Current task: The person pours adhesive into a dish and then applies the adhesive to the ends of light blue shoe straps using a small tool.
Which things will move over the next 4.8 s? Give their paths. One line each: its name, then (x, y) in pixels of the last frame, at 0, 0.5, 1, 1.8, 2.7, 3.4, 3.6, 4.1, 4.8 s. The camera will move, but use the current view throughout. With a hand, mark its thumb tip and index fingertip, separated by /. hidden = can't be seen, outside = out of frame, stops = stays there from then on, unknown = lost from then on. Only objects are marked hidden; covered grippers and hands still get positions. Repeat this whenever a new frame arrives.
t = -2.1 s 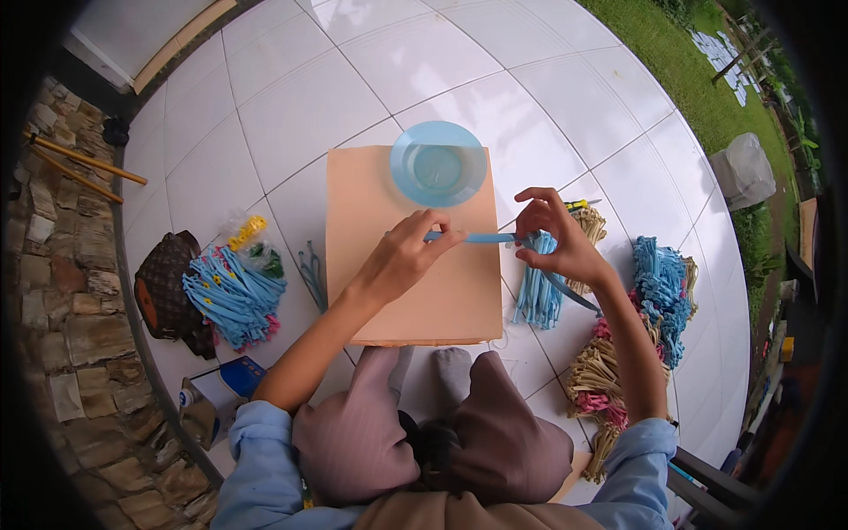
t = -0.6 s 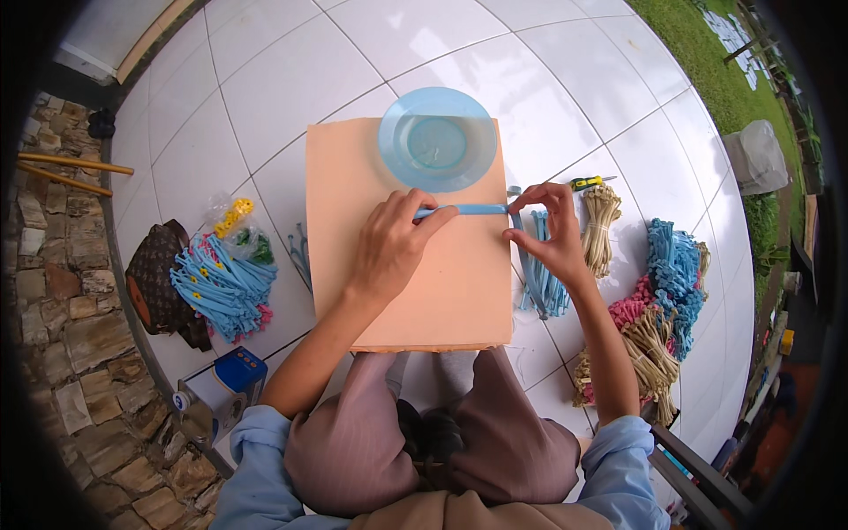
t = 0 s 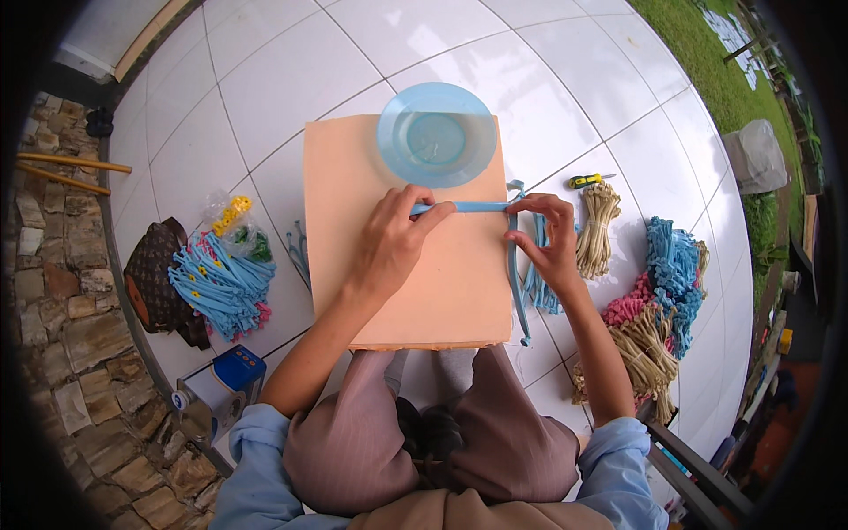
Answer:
light blue sandal strap: (493, 207) (490, 206) (486, 207) (478, 207) (500, 237) (176, 364) (269, 280) (321, 256) hidden
left hand: (424, 222)/(446, 208) (425, 224)/(447, 208) (430, 225)/(449, 209) (423, 222)/(449, 208) (463, 255)/(459, 247) (181, 390)/(160, 269) (250, 291)/(272, 259) (317, 252)/(324, 247) (63, 269)/(77, 195)
right hand: (503, 236)/(533, 197) (507, 229)/(444, 149) (511, 230)/(444, 148) (511, 221)/(484, 204) (561, 240)/(578, 219) (172, 334)/(132, 280) (242, 236)/(250, 205) (339, 266)/(349, 239) (121, 187)/(132, 96)

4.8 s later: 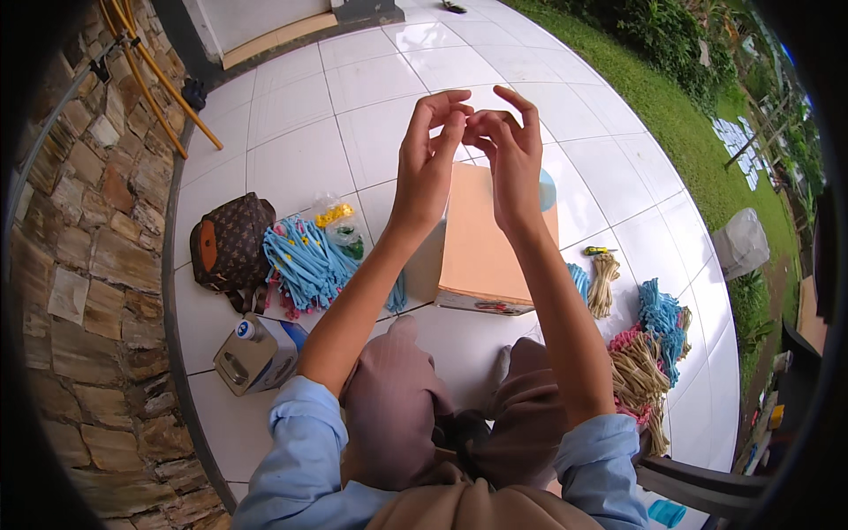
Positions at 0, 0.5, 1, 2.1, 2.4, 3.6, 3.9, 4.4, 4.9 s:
light blue sandal strap: hidden hidden hidden (636, 281) (614, 259) (575, 243) (613, 233) (633, 296) (628, 247)
light blue sandal strap: hidden hidden hidden (620, 321) (606, 295) (610, 265) (611, 256) (623, 308) (620, 286)
left hand: (458, 118)/(465, 106) (568, 314)/(565, 305) (567, 330)/(579, 320) (668, 233)/(670, 240) (645, 214)/(644, 228) (618, 243)/(616, 255) (617, 212)/(614, 219) (622, 301)/(623, 240) (590, 246)/(591, 240)
right hand: (489, 122)/(492, 100) (577, 316)/(584, 307) (567, 332)/(581, 326) (611, 280)/(642, 261) (597, 275)/(624, 259) (569, 284)/(589, 271) (636, 241)/(609, 233) (700, 242)/(703, 243) (685, 239)/(696, 234)

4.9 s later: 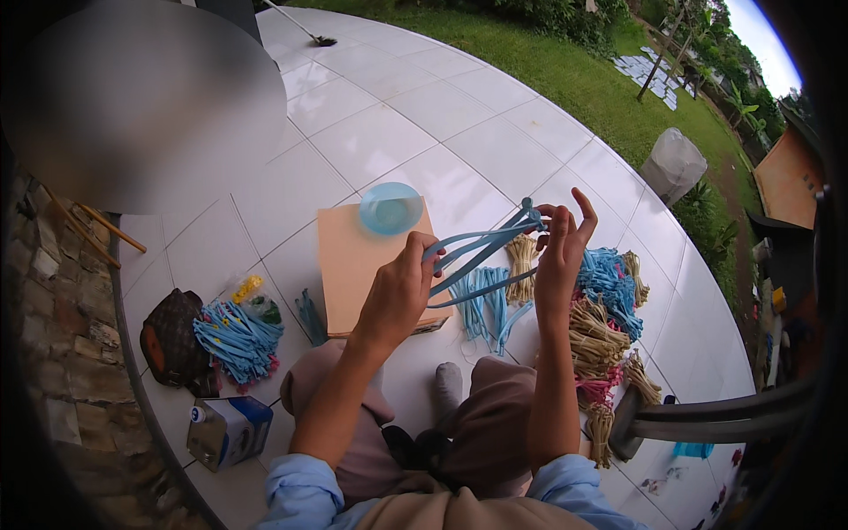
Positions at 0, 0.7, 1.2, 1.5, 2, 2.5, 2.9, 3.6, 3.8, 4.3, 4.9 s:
light blue sandal strap: (480, 241) (446, 263) (414, 277) (418, 282) (444, 291) (473, 239) (466, 227) (476, 232) (459, 233) (429, 255) (424, 256)
light blue sandal strap: (484, 285) (468, 315) (447, 342) (460, 343) (487, 346) (502, 296) (456, 300) (480, 282) (483, 278) (502, 318) (502, 318)
left hand: (433, 256)/(434, 250) (462, 272)/(464, 271) (457, 276)/(467, 282) (450, 262)/(469, 272) (457, 259)/(478, 272) (474, 200)/(501, 218) (416, 139)/(472, 154) (412, 205)/(409, 193) (383, 208)/(375, 208) (374, 265)/(375, 256) (370, 278)/(392, 264)
right hand: (551, 206)/(573, 192) (480, 253)/(527, 190) (511, 272)/(489, 203) (508, 244)/(488, 201) (526, 229)/(518, 200) (514, 235)/(515, 212) (495, 262)/(498, 218) (517, 233)/(537, 189) (500, 238)/(528, 173) (458, 249)/(481, 193) (443, 253)/(466, 201)

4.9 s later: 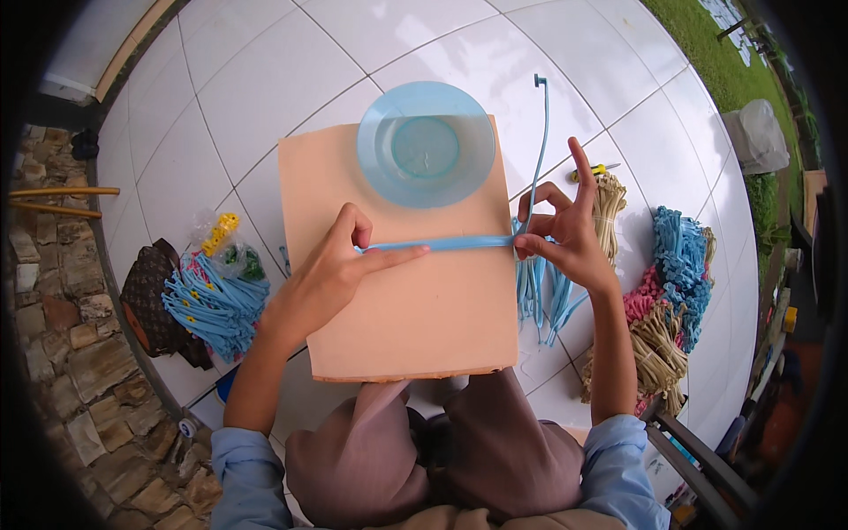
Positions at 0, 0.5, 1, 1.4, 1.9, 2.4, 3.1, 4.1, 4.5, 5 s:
light blue sandal strap: (484, 241) (485, 239) (482, 239) (482, 240) (478, 239) (480, 242) (471, 238) (492, 283) (684, 426) (602, 467)
left hand: (381, 270)/(422, 250) (370, 265)/(421, 250) (376, 271)/(421, 251) (416, 289)/(452, 248) (422, 285)/(461, 242) (425, 284)/(459, 243) (418, 284)/(461, 241) (412, 272)/(416, 257) (543, 465)/(602, 529) (548, 480)/outside
right hand: (518, 237)/(572, 141) (517, 233)/(560, 139) (514, 233)/(559, 142) (512, 242)/(544, 140) (514, 237)/(439, 167) (516, 237)/(439, 166) (521, 238)/(492, 243) (560, 284)/(601, 263) (682, 475)/(807, 287) (632, 426)/(720, 244)

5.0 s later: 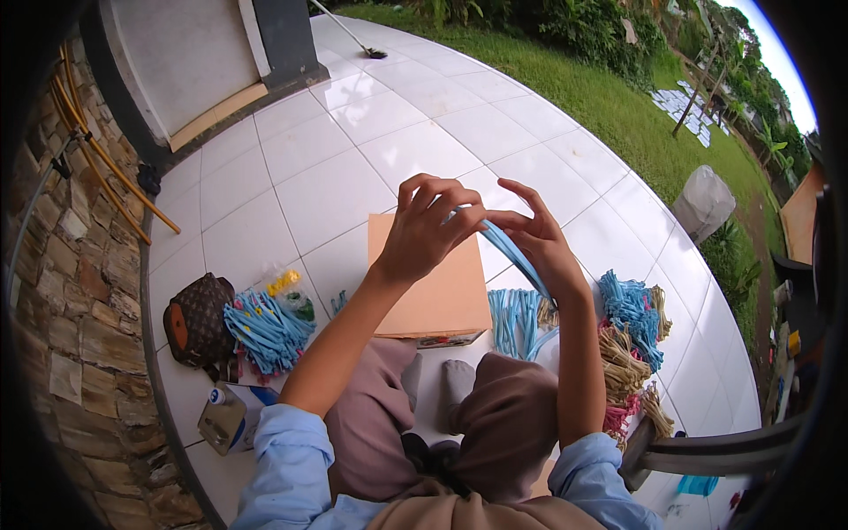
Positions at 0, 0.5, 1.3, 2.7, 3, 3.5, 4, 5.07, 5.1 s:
light blue sandal strap: (507, 248) (499, 185) (519, 192) (493, 268) (477, 264) stops
left hand: (481, 227)/(485, 224) (433, 176)/(437, 172) (472, 204)/(468, 210) (463, 274)/(459, 263) (443, 270)/(447, 263) (429, 274)/(449, 263) (431, 276)/(455, 261) (434, 282)/(452, 265) (434, 282)/(453, 265)
right hand: (507, 230)/(504, 184) (549, 223)/(564, 169) (535, 217)/(584, 167) (503, 284)/(496, 239) (498, 276)/(495, 239) (488, 269)/(493, 238) (484, 271)/(494, 242) (481, 281)/(460, 236) (481, 276)/(457, 232)

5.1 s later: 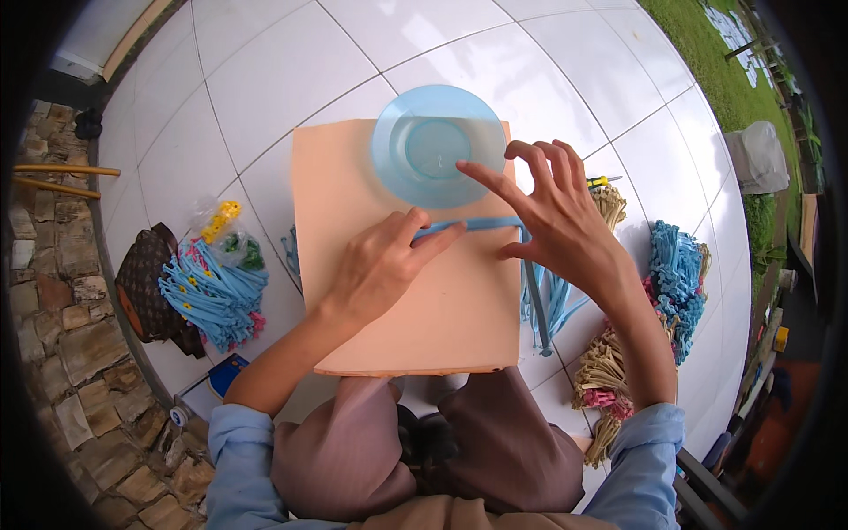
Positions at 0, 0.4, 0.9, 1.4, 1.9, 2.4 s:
light blue sandal strap: (501, 223) (494, 223) (487, 226) (493, 226) (506, 224) (558, 315)
left hand: (421, 255)/(456, 226) (426, 256)/(464, 226) (430, 258)/(462, 227) (424, 251)/(462, 226) (424, 252)/(458, 226) (438, 325)/(471, 306)
right hand: (506, 245)/(469, 170) (508, 251)/(444, 170) (511, 256)/(482, 212) (507, 262)/(484, 231) (526, 224)/(536, 206) (607, 298)/(646, 299)

